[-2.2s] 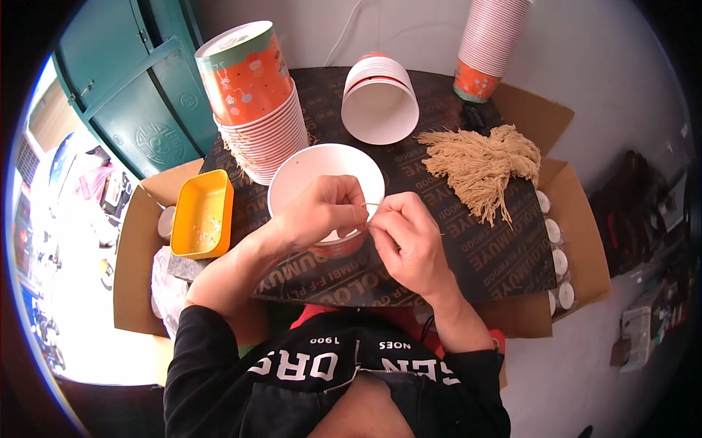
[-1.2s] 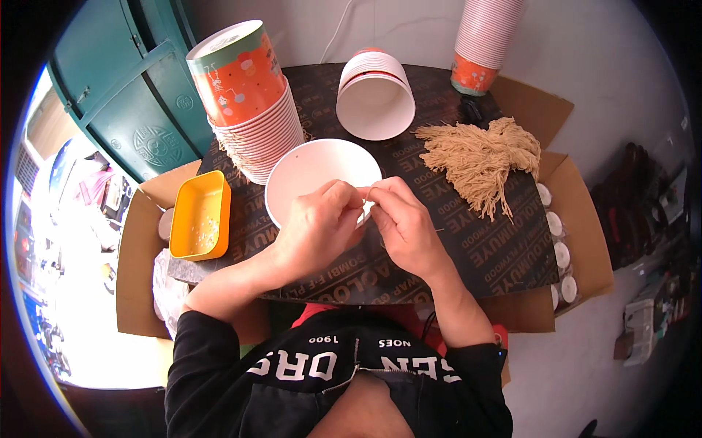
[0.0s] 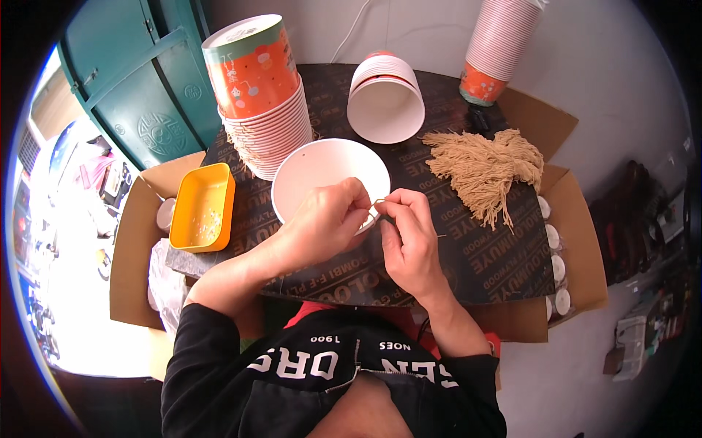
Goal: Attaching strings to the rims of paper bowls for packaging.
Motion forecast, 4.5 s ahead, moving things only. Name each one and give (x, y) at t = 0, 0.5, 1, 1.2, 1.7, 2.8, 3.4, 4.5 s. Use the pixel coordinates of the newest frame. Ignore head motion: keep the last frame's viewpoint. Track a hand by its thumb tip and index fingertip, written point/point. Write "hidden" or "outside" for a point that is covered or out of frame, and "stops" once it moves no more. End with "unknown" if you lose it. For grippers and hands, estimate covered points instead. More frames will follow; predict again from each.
piece of tan twine: (375, 206) (372, 202) (374, 209) (373, 210) (373, 209) (381, 213) (382, 214) (375, 239)
left hand: (362, 213)/(359, 209) (363, 212)/(360, 203) (362, 212)/(360, 203) (364, 213)/(362, 203) (366, 213)/(362, 201) (354, 198)/(351, 198) (354, 204)/(352, 201) (370, 236)/(366, 229)
right hand: (383, 222)/(381, 206) (380, 213)/(373, 200) (376, 215)/(372, 205) (375, 215)/(368, 205) (376, 216)/(377, 212) (381, 244)/(387, 229) (384, 238)/(384, 236) (386, 223)/(368, 234)

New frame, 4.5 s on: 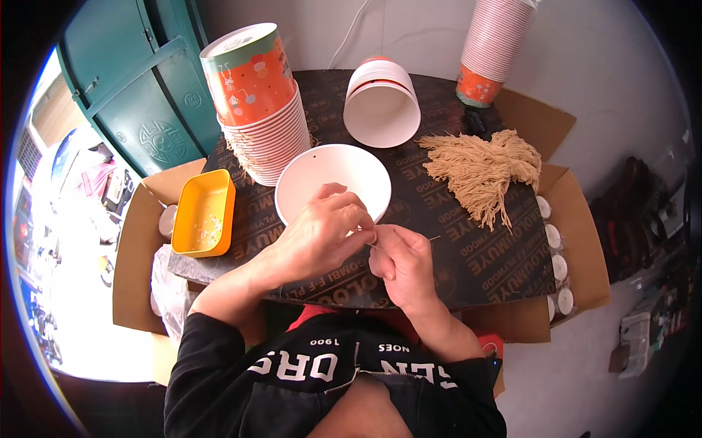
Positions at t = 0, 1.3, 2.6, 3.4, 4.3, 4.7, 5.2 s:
orange paper bowl with white interior: (333, 195) (331, 195) (367, 202) (339, 190) stops
piece of tan twine: (372, 242) (383, 240) (444, 229) (411, 187) (399, 196) stops
left hand: (367, 239)/(362, 232) (347, 230)/(347, 227) (304, 209)/(315, 204) (404, 274)/(393, 272) (350, 194)/(341, 195) (350, 195)/(346, 197) (348, 198)/(356, 193)
right hand: (383, 226)/(365, 237) (400, 244)/(403, 248) (464, 179)/(459, 176) (453, 199)/(434, 197) (386, 239)/(388, 240) (384, 245)/(388, 246) (382, 238)/(387, 238)

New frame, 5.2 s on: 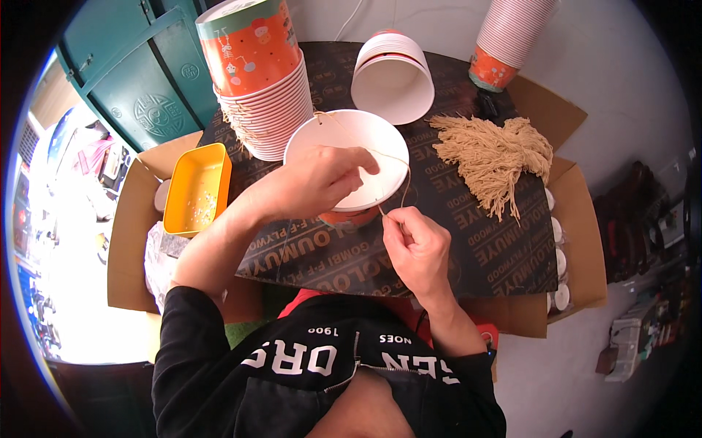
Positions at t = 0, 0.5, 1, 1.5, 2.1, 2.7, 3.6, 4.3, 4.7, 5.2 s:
piece of tan twine: (409, 175) (411, 170) (413, 178) (388, 166) (385, 175) (383, 177) (379, 192) (380, 190) (378, 188) (383, 198)
left hand: (354, 178)/(362, 173) (360, 200)/(355, 201) (374, 204)/(372, 206) (381, 201)/(379, 199) (382, 199)/(378, 197) (378, 200)/(374, 194) (370, 189)/(366, 186) (368, 190)/(367, 187) (361, 199)/(357, 193) (367, 213)/(370, 208)
right hand: (388, 222)/(393, 223) (382, 215)/(384, 211) (394, 214)/(395, 206) (397, 166)/(392, 153) (396, 194)/(399, 192) (394, 192)/(394, 185) (396, 200)/(399, 199) (389, 208)/(394, 203) (391, 201)/(394, 201) (388, 206)/(392, 206)

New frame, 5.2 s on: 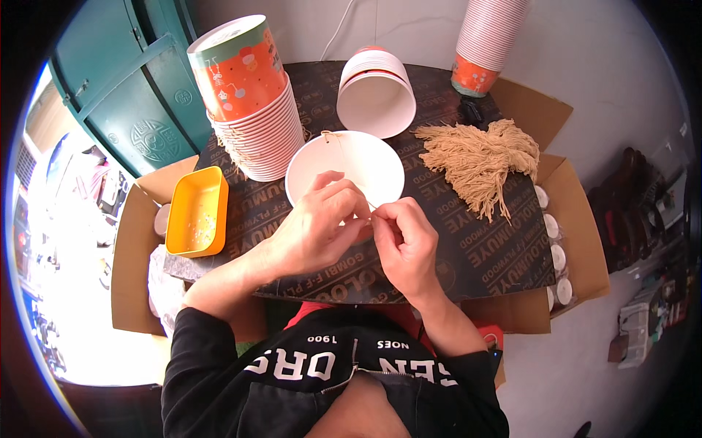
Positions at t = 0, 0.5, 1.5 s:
piece of tan twine: (371, 208) (372, 211) (392, 190)
left hand: (357, 224)/(359, 218) (358, 219)/(358, 211) (349, 226)/(350, 230)
right hand: (377, 215)/(380, 215) (375, 224)/(375, 224) (403, 204)/(407, 203)

